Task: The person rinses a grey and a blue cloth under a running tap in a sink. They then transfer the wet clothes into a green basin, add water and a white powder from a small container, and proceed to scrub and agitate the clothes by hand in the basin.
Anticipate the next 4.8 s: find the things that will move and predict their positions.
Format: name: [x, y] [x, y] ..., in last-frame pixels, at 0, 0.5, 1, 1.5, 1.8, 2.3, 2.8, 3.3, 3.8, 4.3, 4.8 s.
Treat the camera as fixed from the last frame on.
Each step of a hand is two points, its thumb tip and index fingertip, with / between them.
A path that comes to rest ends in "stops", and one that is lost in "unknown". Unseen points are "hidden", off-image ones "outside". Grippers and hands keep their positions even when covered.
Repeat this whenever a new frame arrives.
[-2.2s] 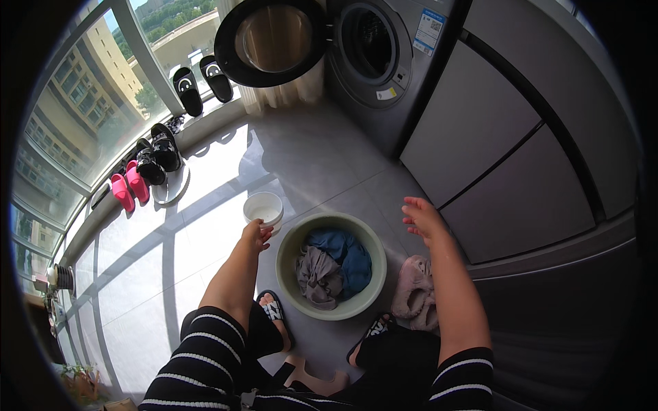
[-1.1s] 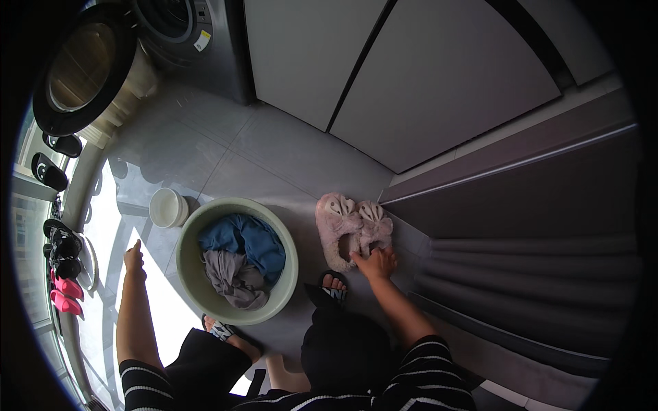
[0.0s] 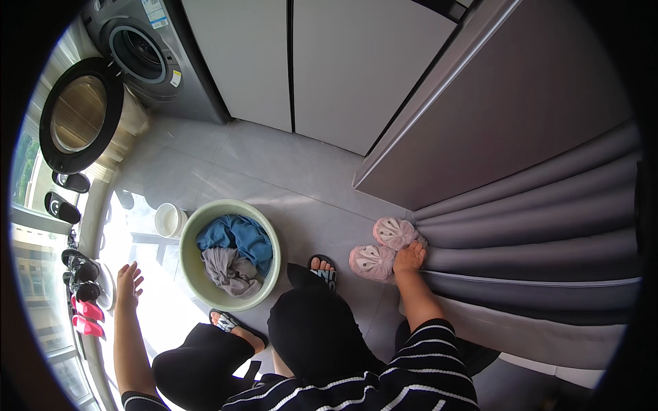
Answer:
pair of fluffy pale pink slippers: [385, 250] [389, 226] stops
green plastic basin: [229, 255] [229, 255] [229, 255] [233, 256] [239, 265] stops
blue cloth: [241, 236] [241, 236] [241, 236] [230, 240] [234, 259] [228, 245] [250, 246] [235, 260] [205, 255] [226, 261] [211, 208]
grey cloth: [229, 271] [229, 271] [229, 271] [239, 274] [247, 289] [247, 289] [247, 289] [247, 289] [247, 289] [247, 289] [243, 297]
left hand: [133, 264]/[129, 265] [134, 248]/[134, 244] [209, 260]/[208, 259] [233, 257]/[221, 245] [245, 277]/[240, 275] [221, 256]/[208, 244] [235, 260]/[235, 257] [226, 268]/[220, 265] [174, 254]/[173, 252] [200, 267]/[199, 257] [190, 250]/[188, 243]
right hand: [404, 252]/[406, 250] [274, 160]/[285, 145] [209, 230]/[210, 211] [254, 246]/[233, 234] [240, 247]/[236, 251] [249, 250]/[229, 232] [257, 255]/[248, 249] [245, 264]/[234, 256] [213, 242]/[196, 237] [230, 276]/[227, 261] [231, 293]/[241, 277]

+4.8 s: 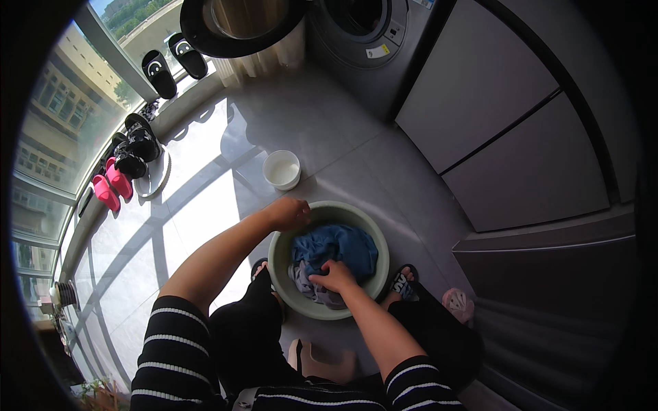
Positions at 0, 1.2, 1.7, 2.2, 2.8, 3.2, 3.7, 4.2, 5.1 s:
green plastic basin: [328, 260] [347, 225] stops
blue cloth: [337, 248] [337, 248] [337, 248] [337, 248] [337, 248] [337, 248] [337, 248] [348, 204] [348, 209]
grey cloth: [318, 287] [367, 241] [374, 240] [374, 240] [360, 243] [363, 245] [359, 241] [362, 242] [364, 231]
left hand: [306, 222]/[305, 213] [277, 175]/[276, 173] [284, 183]/[285, 180] [310, 167]/[310, 167] [325, 217]/[321, 217] [358, 233]/[358, 228] [347, 213]/[348, 204] [333, 223]/[333, 219] [349, 230]/[347, 211]
right hand: [311, 279]/[325, 269] [367, 253]/[362, 236] [392, 249]/[390, 240] [387, 246]/[384, 239] [368, 264]/[366, 264] [367, 274]/[362, 271] [375, 263]/[367, 259] [373, 267]/[365, 258] [359, 226]/[353, 208]

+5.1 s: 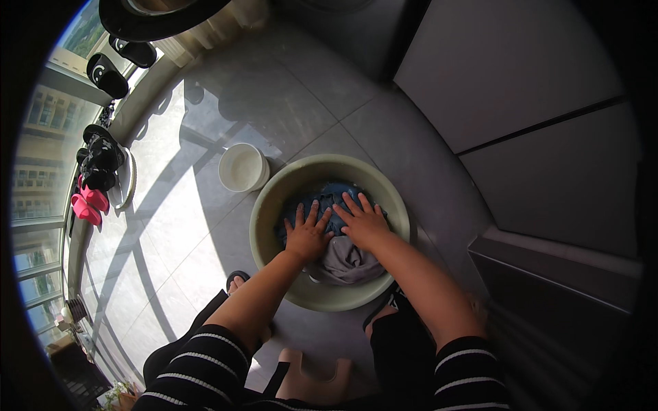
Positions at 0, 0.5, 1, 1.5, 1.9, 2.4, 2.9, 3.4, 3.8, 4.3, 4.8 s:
blue cloth: [328, 210] [331, 210] [326, 206] [350, 211] [351, 208] [340, 210] [357, 211] [343, 200] [337, 201] [330, 199] [332, 209]
left hand: [332, 236]/[328, 209] [323, 222]/[327, 199] [307, 213]/[306, 203] [326, 229]/[330, 196] [338, 208]/[330, 196] [314, 240]/[313, 224] [334, 208]/[338, 193] [326, 238]/[324, 211] [319, 208]/[319, 202] [317, 232]/[310, 205] [322, 231]/[313, 220]
right hand: [344, 230]/[336, 206] [341, 222]/[336, 201] [331, 220]/[331, 202] [357, 257]/[350, 237] [350, 248]/[341, 226] [357, 268]/[349, 253] [362, 274]/[355, 257] [342, 225]/[336, 200] [348, 215]/[350, 209] [338, 226]/[337, 203] [347, 237]/[344, 202]

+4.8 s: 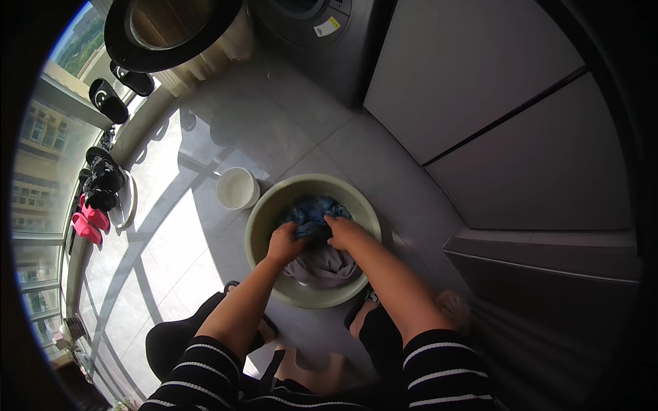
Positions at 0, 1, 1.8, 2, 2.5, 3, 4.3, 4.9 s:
blue cloth: [314, 218] [284, 245] [310, 244] [299, 226] [302, 226] [307, 224] [315, 224] [310, 225]
left hand: [307, 239]/[299, 230] [271, 237]/[313, 239] [301, 229]/[309, 224] [305, 227]/[316, 224] [311, 239]/[323, 237] [297, 232]/[312, 233] [301, 229]/[316, 227] [295, 229]/[309, 225]
right hand: [330, 244]/[326, 214] [297, 253]/[287, 233] [327, 263]/[319, 256] [317, 227]/[318, 213] [305, 242]/[310, 243] [298, 254]/[303, 248] [315, 242]/[318, 236] [311, 227]/[316, 232]

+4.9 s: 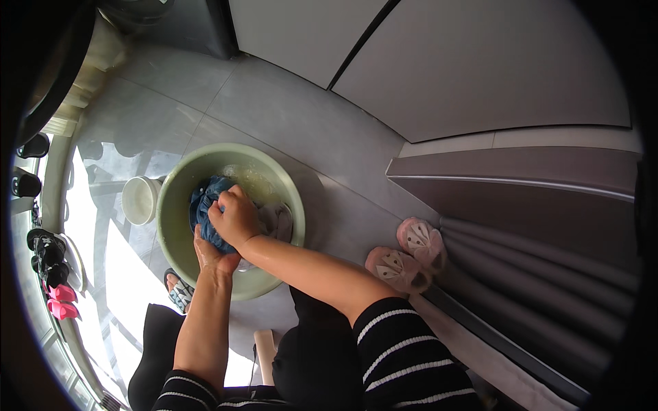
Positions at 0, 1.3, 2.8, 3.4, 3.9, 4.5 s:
blue cloth: [211, 211] [216, 198] [212, 205] [221, 193] [210, 200] [205, 212]
left hand: [200, 221]/[211, 210] [205, 199]/[204, 202] [205, 227]/[200, 232] [228, 209]/[223, 196] [201, 205]/[220, 206] [216, 211]/[232, 202]
right hand: [211, 213]/[217, 216] [225, 202]/[231, 192] [231, 189]/[237, 182] [233, 198]/[233, 181] [232, 203]/[222, 205] [200, 254]/[210, 235]

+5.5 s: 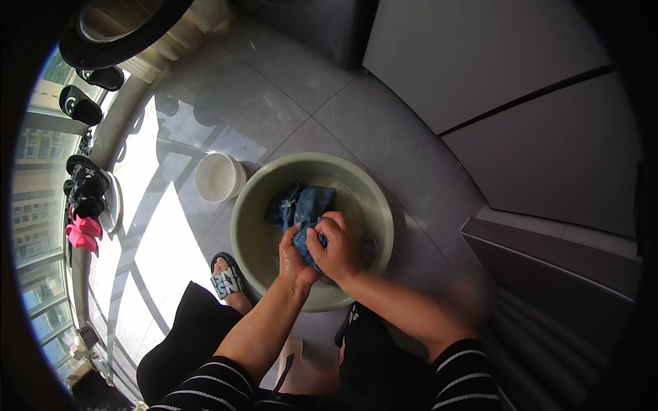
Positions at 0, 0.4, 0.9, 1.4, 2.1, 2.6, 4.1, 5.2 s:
blue cloth: [307, 219] [305, 214] [311, 205] [318, 208] [315, 204] [313, 199] [314, 207] [314, 207]
left hand: [296, 222]/[313, 220] [292, 232]/[306, 230] [305, 216]/[286, 191] [315, 215]/[309, 199] [301, 222]/[294, 197] [301, 211]/[293, 196] [307, 223]/[298, 198] [307, 221]/[300, 198]
right hand: [308, 236]/[317, 237] [298, 245]/[308, 247] [331, 221]/[331, 199] [328, 213]/[325, 203] [327, 229]/[328, 204] [327, 211]/[326, 201] [321, 235]/[322, 206] [324, 231]/[327, 210]

